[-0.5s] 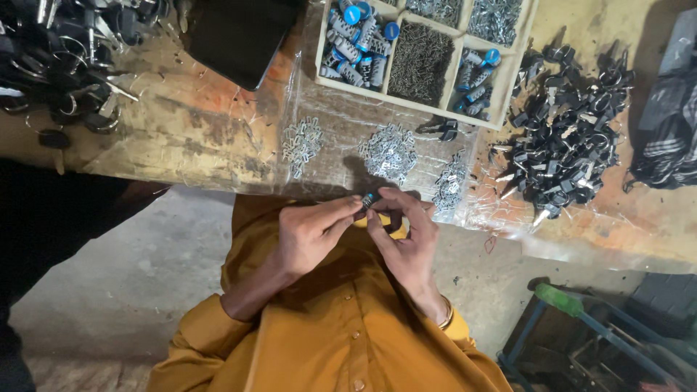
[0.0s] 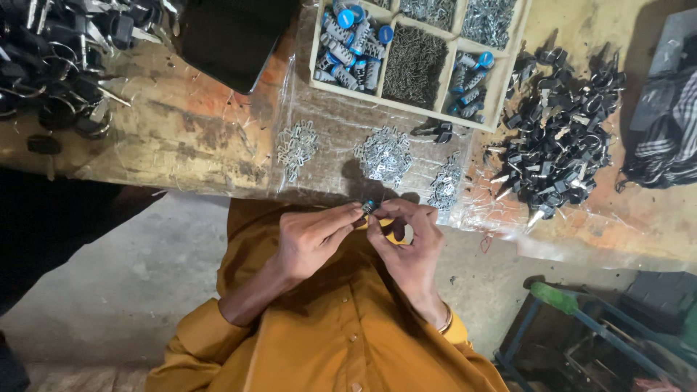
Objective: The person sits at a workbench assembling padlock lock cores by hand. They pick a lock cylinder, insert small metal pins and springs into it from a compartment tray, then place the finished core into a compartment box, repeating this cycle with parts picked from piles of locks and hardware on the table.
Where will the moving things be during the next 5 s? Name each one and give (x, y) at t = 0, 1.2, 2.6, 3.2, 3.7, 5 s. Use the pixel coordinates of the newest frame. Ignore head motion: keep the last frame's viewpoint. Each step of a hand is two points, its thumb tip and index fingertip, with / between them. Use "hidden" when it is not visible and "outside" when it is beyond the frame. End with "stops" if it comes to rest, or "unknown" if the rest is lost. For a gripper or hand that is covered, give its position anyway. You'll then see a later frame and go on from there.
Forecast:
blue-capped metal lock core: (368, 207) (342, 203) (282, 200) (319, 202) (333, 221) (348, 212)
black-headed keys on a ring: (435, 131) (435, 131) (435, 131) (435, 131) (435, 131) (388, 208)
left hand: (351, 222)/(356, 209) (333, 214)/(330, 200) (275, 212)/(266, 200) (313, 215)/(305, 201) (324, 235)/(322, 225) (343, 210)/(347, 201)
right hand: (374, 222)/(389, 205) (387, 224)/(387, 211) (312, 214)/(318, 182) (331, 213)/(329, 202) (332, 229)/(337, 208) (391, 216)/(395, 199)

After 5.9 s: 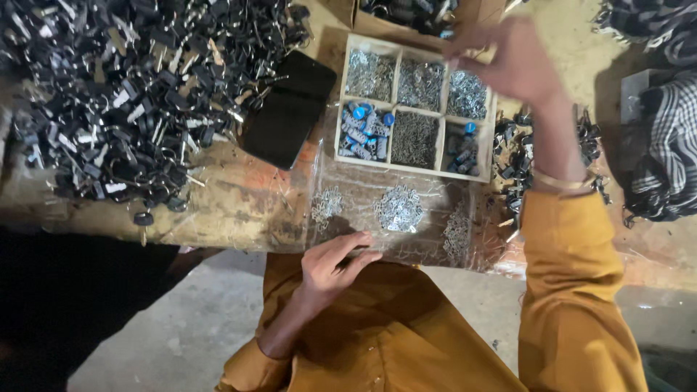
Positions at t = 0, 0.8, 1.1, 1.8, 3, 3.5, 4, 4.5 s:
blue-capped metal lock core: hidden hidden hidden (486, 131) (407, 117) stops
left hand: (376, 252)/(366, 237) (415, 193)/(421, 181) (448, 156)/(454, 151) (483, 150)/(474, 136) (403, 128)/(405, 108) (406, 125)/(406, 106) (406, 125)/(405, 110) (407, 126)/(405, 112)

